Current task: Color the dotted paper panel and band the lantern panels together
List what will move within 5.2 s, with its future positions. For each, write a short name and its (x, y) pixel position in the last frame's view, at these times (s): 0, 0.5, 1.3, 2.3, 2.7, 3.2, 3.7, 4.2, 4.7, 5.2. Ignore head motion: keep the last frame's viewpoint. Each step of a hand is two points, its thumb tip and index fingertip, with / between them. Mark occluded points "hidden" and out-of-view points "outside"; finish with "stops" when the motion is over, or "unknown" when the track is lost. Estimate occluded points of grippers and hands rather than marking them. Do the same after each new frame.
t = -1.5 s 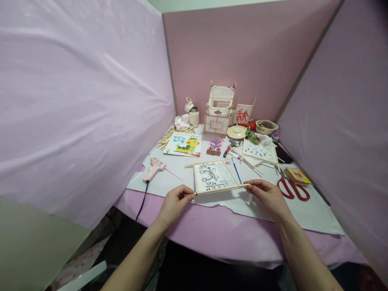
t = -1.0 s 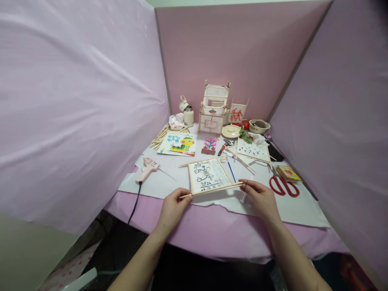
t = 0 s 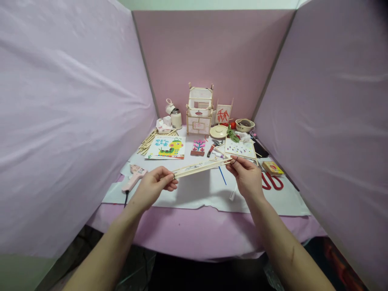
left hand: (176, 175)/(172, 179) (173, 151)/(165, 156) (171, 154)/(169, 158) (179, 157)/(180, 152) (177, 161)/(178, 159) (175, 162)/(177, 161) (175, 164)/(176, 153) (192, 168)/(191, 164) (193, 177)/(190, 174) (186, 173)/(191, 159)
right hand: (231, 160)/(232, 157) (226, 141)/(226, 139) (227, 145)/(228, 142) (227, 145)/(230, 142) (226, 145)/(228, 143) (225, 145)/(227, 143) (227, 145)/(228, 142) (228, 141)/(229, 139) stops

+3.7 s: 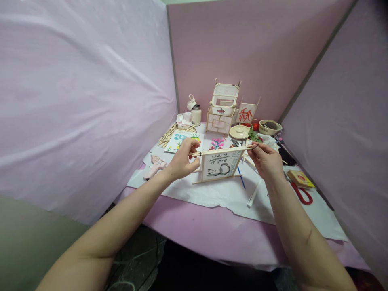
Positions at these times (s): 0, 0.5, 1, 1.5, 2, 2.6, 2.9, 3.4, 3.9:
stick-framed panda drawing lantern panels: (221, 165) (226, 166) (224, 168) (224, 168) (224, 169) (225, 169) (227, 153) (217, 172) (218, 173)
left hand: (197, 159)/(199, 148) (213, 166)/(212, 161) (213, 174)/(210, 171) (208, 169)/(214, 157) (199, 156)/(204, 152) (200, 153)/(204, 151) (203, 144)/(207, 143) (194, 178)/(195, 174) (193, 175)/(194, 174)
right hand: (252, 146)/(254, 143) (253, 142)/(255, 141) (254, 143)/(254, 141) (255, 143)/(255, 140) (265, 149)/(261, 147) (266, 151)/(262, 149) (267, 149)/(265, 148) (245, 174)/(241, 175) (246, 175)/(245, 177)

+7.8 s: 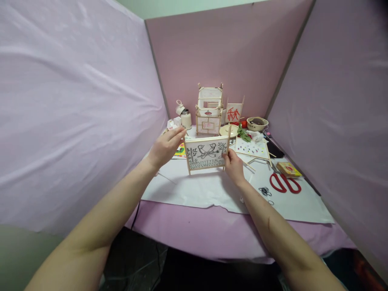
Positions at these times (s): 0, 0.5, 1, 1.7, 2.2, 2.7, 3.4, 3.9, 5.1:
stick-framed panda drawing lantern panels: (207, 154) (206, 154) (207, 155) (206, 156) (207, 157) (207, 156) (206, 157) (211, 160) (199, 155)
left hand: (183, 141)/(188, 132) (183, 144)/(188, 135) (185, 143)/(187, 136) (182, 143)/(186, 131) (186, 148)/(184, 131) (187, 153)/(184, 132) (187, 153)/(178, 131) (194, 159)/(194, 161) (208, 168)/(210, 170)
right hand: (226, 156)/(222, 154) (226, 156)/(223, 155) (226, 156)/(223, 156) (226, 157)/(221, 155) (226, 158)/(222, 154) (226, 159)/(222, 156) (221, 162)/(221, 155) (226, 158)/(226, 161) (220, 162)/(220, 165)

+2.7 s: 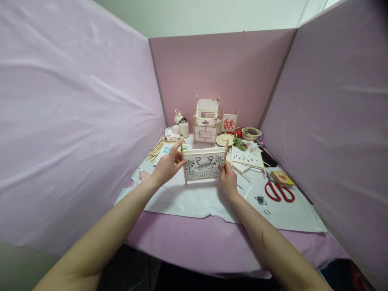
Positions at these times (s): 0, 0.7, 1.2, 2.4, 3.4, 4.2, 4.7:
left hand: (185, 162)/(183, 141) (185, 161)/(177, 140) (192, 168)/(192, 169) (205, 177)/(207, 178) (190, 171)/(194, 173) (191, 173)/(193, 172) (190, 177)/(192, 174)
right hand: (223, 167)/(219, 165) (218, 170)/(218, 164) (223, 167)/(223, 170) (218, 171)/(218, 174) (221, 167)/(221, 170) (223, 170)/(221, 165) (224, 169)/(221, 165)

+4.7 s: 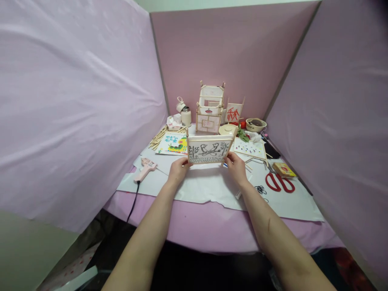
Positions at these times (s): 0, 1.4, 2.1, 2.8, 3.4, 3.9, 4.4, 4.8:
stick-framed panda drawing lantern panels: (209, 150) (215, 154) (215, 155) (214, 154) (215, 156) (214, 154) (214, 154) (206, 147)
left hand: (191, 164)/(193, 162) (197, 175)/(199, 175) (200, 148)/(204, 133) (198, 167)/(192, 146) (199, 182)/(200, 180) (199, 181)/(200, 180) (198, 179)/(199, 176) (193, 172)/(195, 169)

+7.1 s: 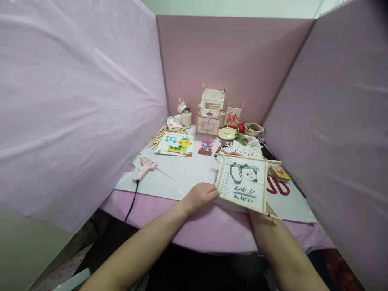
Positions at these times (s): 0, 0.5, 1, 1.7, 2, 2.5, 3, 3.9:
stick-framed panda drawing lantern panels: (242, 183) (242, 182) (231, 157) (206, 153) (197, 145) (190, 141) (192, 142) (176, 160)
left hand: (215, 195)/(218, 199) (215, 195)/(217, 198) (201, 177)/(206, 174) (190, 170)/(191, 169) (189, 168)/(189, 169) (192, 166)/(193, 168) (202, 169)/(205, 169) (203, 173)/(199, 177)

